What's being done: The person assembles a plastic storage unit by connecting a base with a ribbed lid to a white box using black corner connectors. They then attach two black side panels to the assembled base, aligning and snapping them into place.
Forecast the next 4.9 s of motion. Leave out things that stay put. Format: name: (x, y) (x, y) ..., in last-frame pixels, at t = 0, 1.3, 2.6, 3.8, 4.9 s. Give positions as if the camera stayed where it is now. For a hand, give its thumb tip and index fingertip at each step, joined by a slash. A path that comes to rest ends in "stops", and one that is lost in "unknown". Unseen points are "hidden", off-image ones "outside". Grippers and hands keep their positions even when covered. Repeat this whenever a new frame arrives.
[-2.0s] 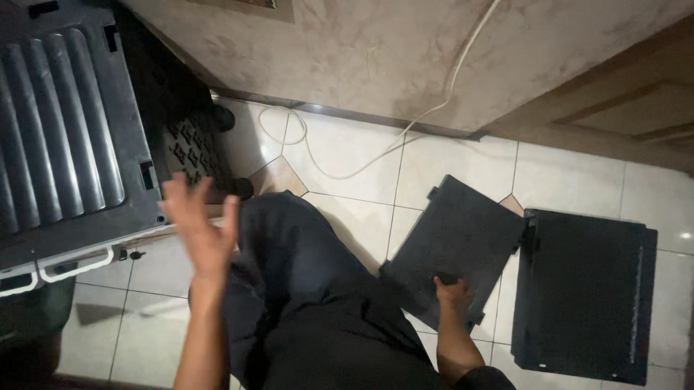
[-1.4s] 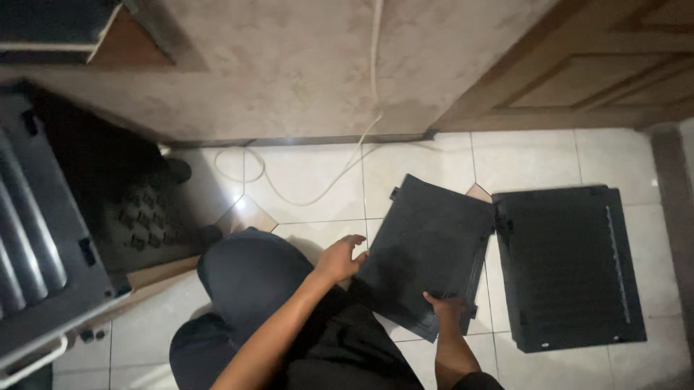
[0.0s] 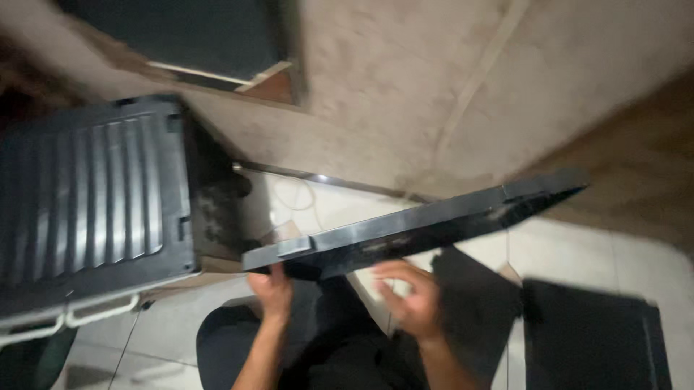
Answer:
large black plastic panel: (418, 230) outside outside outside outside
left hand: (277, 253)/(278, 251) outside outside outside outside
right hand: (380, 285)/(381, 282) (54, 100)/(72, 100) outside outside (6, 118)/(64, 99)

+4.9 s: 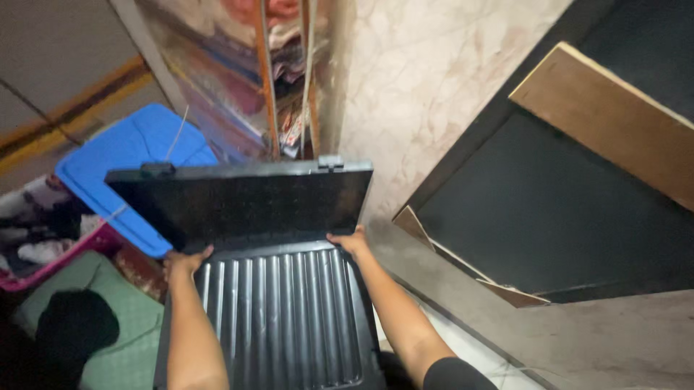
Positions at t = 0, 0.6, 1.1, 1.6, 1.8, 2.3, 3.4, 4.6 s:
large black plastic panel: (249, 206) (253, 206) (262, 210) (278, 214) (284, 214) (292, 226) (261, 218) (261, 218)
left hand: (216, 246)/(164, 248) (216, 248)/(161, 255) (207, 243)/(157, 247) (213, 243)/(164, 245) (214, 244)/(169, 247) (213, 244)/(170, 244) (223, 375)/(190, 368) (226, 366)/(215, 349)
right hand: (328, 237)/(358, 227) (326, 238)/(353, 229) (319, 241)/(351, 228) (227, 247)/(243, 277) (223, 245)/(241, 275) (229, 242)/(235, 264) (278, 389)/(282, 345) (271, 379)/(275, 335)

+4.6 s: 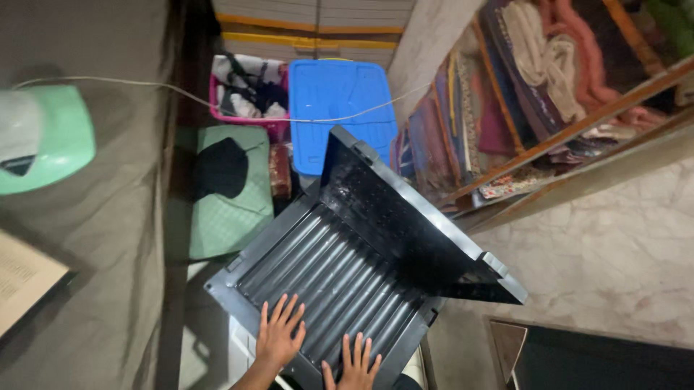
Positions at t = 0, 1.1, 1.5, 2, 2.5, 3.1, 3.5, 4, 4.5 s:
left hand: (302, 324)/(302, 304) outside outside outside outside outside outside outside outside
right hand: (324, 359)/(347, 329) outside outside outside outside outside outside outside outside

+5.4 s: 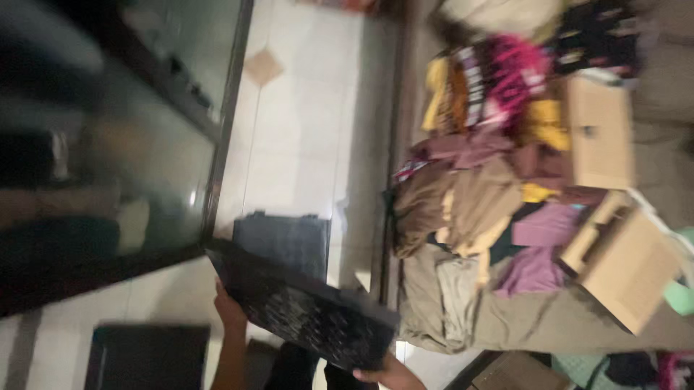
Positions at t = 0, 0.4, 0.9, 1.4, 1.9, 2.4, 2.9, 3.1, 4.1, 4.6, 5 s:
black patterned side panel: (301, 309) (431, 328) outside outside outside outside outside outside outside stops
left hand: (221, 272)/(232, 267) (385, 236)/(382, 233) outside/(504, 382) outside outside outside outside outside outside stops
right hand: (357, 369)/(362, 334) outside outside outside outside outside outside outside outside outside outside

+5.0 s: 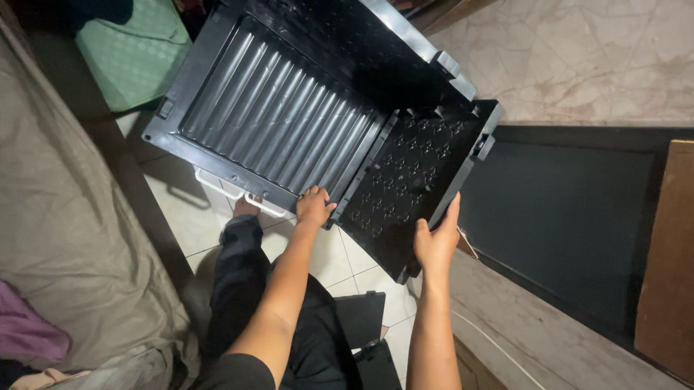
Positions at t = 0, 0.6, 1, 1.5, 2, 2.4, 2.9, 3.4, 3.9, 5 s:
black patterned side panel: (418, 184) (412, 178) (409, 176) (401, 179) (335, 173) stops
left hand: (335, 206)/(326, 198) (340, 208)/(323, 192) (339, 210)/(324, 194) (320, 271)/(311, 251) (365, 341)/(358, 320) outside outside outside outside outside
right hand: (423, 219)/(460, 188) (405, 215)/(447, 179) (404, 211)/(446, 174) (395, 235)/(406, 212) outside/(404, 373) outside outside outside outside outside

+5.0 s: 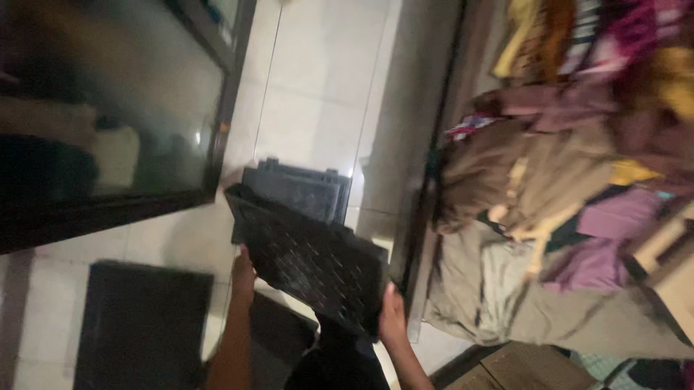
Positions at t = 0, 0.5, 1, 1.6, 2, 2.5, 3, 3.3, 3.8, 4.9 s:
black patterned side panel: (309, 263) (469, 310) outside outside outside outside outside outside outside outside
left hand: (244, 242)/(256, 259) (520, 362)/(504, 282) outside outside outside outside outside outside outside outside
right hand: (390, 285)/(378, 304) outside outside outside outside outside outside outside outside outside

